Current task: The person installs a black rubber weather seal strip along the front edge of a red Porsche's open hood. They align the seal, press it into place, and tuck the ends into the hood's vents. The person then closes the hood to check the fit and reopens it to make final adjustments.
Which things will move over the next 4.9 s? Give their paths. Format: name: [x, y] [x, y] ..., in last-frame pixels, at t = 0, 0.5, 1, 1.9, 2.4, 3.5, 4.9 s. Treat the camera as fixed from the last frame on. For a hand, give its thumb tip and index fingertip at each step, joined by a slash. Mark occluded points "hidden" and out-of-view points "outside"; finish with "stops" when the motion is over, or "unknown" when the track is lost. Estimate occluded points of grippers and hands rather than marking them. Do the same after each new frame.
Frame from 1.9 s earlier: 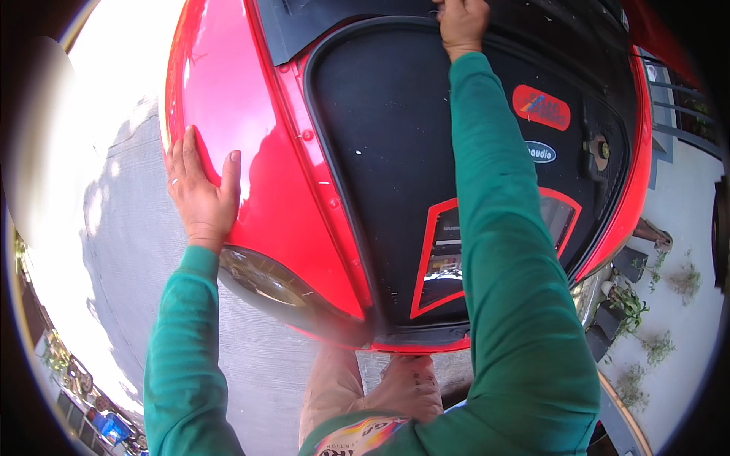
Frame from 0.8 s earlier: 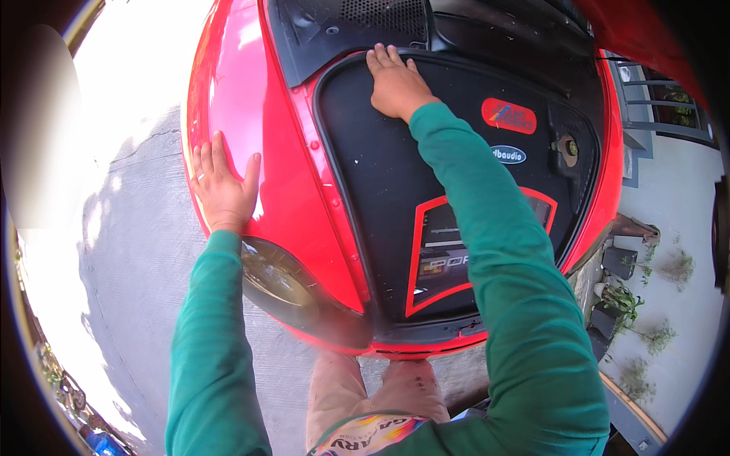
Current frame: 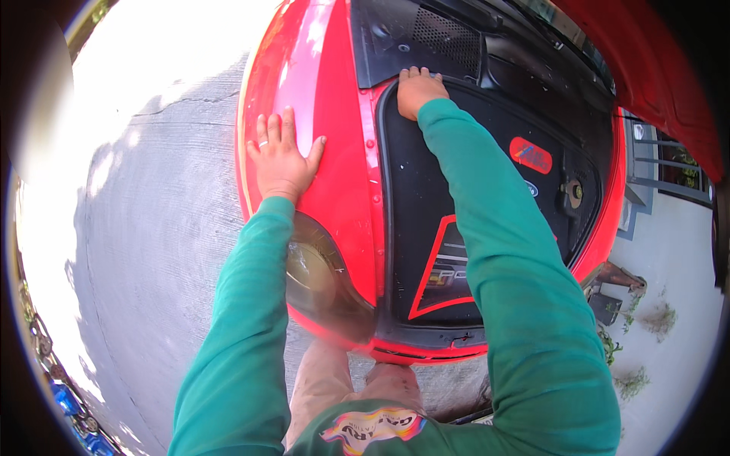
right hand: [408, 94]/[407, 70] [429, 109]/[410, 82] [403, 33]/[429, 15] [357, 43]/[375, 15] [397, 75]/[410, 56] [392, 184]/[405, 173] [419, 397]/[419, 392]

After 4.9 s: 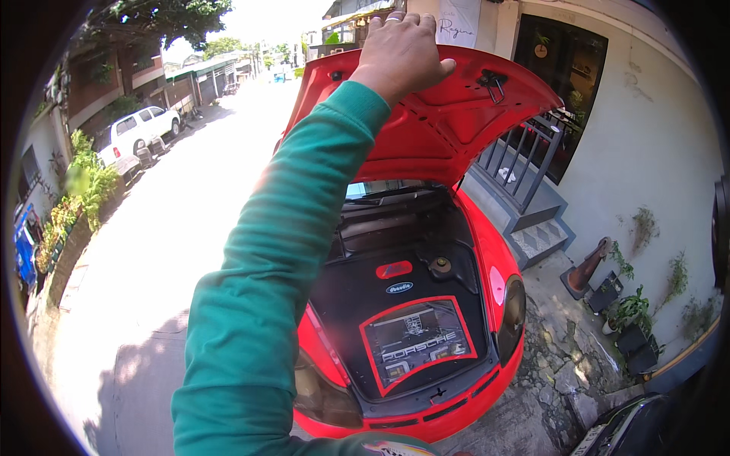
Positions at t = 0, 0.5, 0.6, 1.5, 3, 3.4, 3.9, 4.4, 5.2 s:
red car hood: [428, 114] [448, 164] [470, 190] [509, 302] [420, 318] [420, 322] [425, 325] [433, 326] [439, 333]
left hand: [443, 58]/[427, 21] [418, 106]/[396, 84] [426, 156]/[405, 139] [484, 344]/[493, 323] [342, 442]/[337, 434] [408, 408]/[409, 399] [376, 415]/[376, 407] [405, 410]/[408, 401] [436, 396]/[446, 383]
right hand: outside [482, 399]/[484, 390] [493, 387]/[491, 379] [493, 359]/[482, 341] [436, 398]/[430, 399] [430, 399]/[422, 399] [418, 404]/[414, 402] [427, 398]/[426, 400] [424, 424]/[428, 421]

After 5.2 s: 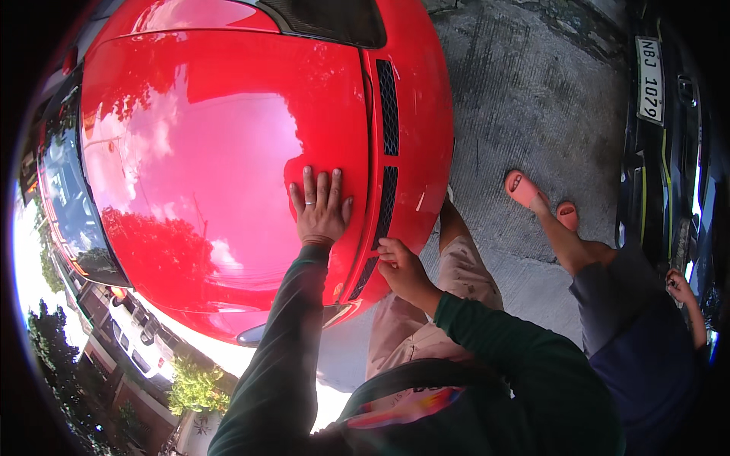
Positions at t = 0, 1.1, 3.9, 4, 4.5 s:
red car hood: [228, 165] [189, 211] hidden hidden hidden
left hand: [348, 198]/[334, 169] [331, 257]/[318, 231] unknown
right hand: [379, 262]/[382, 237] [355, 228]/[357, 221] [582, 312]/[580, 299] [584, 311]/[581, 298] [561, 305]/[560, 286]

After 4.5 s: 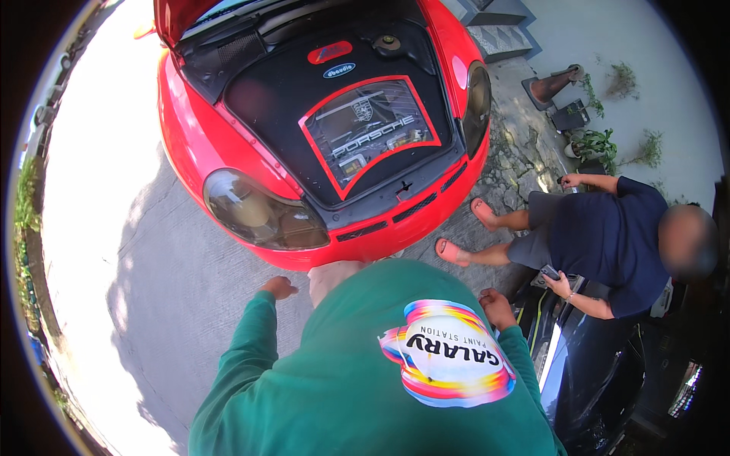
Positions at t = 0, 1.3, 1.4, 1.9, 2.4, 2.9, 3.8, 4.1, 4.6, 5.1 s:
left hand: [295, 287]/[287, 279] [270, 234]/[263, 235] [269, 233]/[262, 233] [269, 232]/[263, 230] [277, 230]/[271, 229] [280, 233]/[271, 231] [319, 288]/[319, 286] [344, 275]/[341, 271] [350, 255]/[346, 255] [333, 272]/[329, 268]
right hand: [483, 303]/[482, 296] [470, 300]/[472, 298] [469, 296]/[472, 293] [464, 300]/[467, 300] [466, 298]/[467, 299] [471, 295]/[474, 292] [461, 258]/[463, 257] [471, 216]/[471, 215] [473, 189]/[472, 187] [452, 194]/[451, 192]

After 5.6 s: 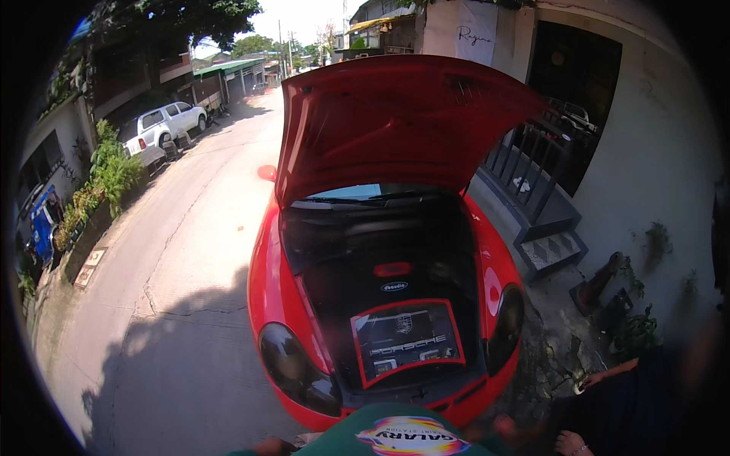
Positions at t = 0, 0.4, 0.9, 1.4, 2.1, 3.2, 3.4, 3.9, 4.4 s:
red car hood: [394, 125] [394, 125] [415, 120] [415, 138] [408, 135] [408, 123] [400, 122] [405, 131] [435, 143]
metal socket wrench: hidden [383, 385] [464, 367] [435, 402] [465, 136] [465, 89] [494, 93] [428, 158] [421, 158]
left hand: [290, 449]/[294, 444] [358, 388]/[368, 381] [421, 97]/[418, 64] [407, 116]/[378, 96] [433, 107]/[414, 72] [429, 89]/[409, 56] [431, 89]/[410, 57] [440, 118]/[420, 76] [449, 145]/[425, 103]
right hand: [453, 421]/[453, 419] [401, 382]/[391, 380] [470, 357]/[466, 349] [435, 385]/[427, 393] [470, 125]/[458, 129] [464, 93]/[465, 96] [469, 97]/[472, 98] [441, 143]/[427, 144] [454, 149]/[444, 142]

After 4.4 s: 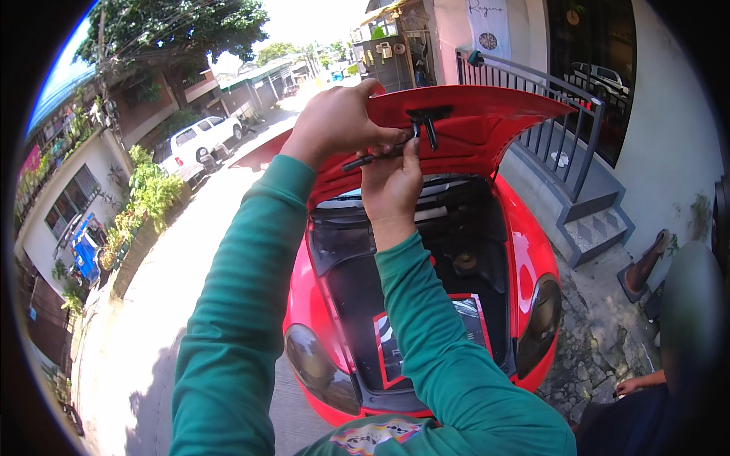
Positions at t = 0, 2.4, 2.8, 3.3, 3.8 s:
red car hood: [428, 131] [342, 161] [330, 157] [320, 159] [307, 147]
metal socket wrench: [379, 156] hidden [462, 426] [484, 399] [498, 416]
left hand: [403, 137]/[376, 94] [364, 194]/[363, 166] [396, 399]/[397, 388] [464, 430]/[460, 426] [511, 413]/[510, 411]
right hand: [419, 139]/[400, 133] [448, 445]/[451, 445] [465, 418]/[464, 418] [500, 391]/[500, 390] [516, 398]/[515, 399]

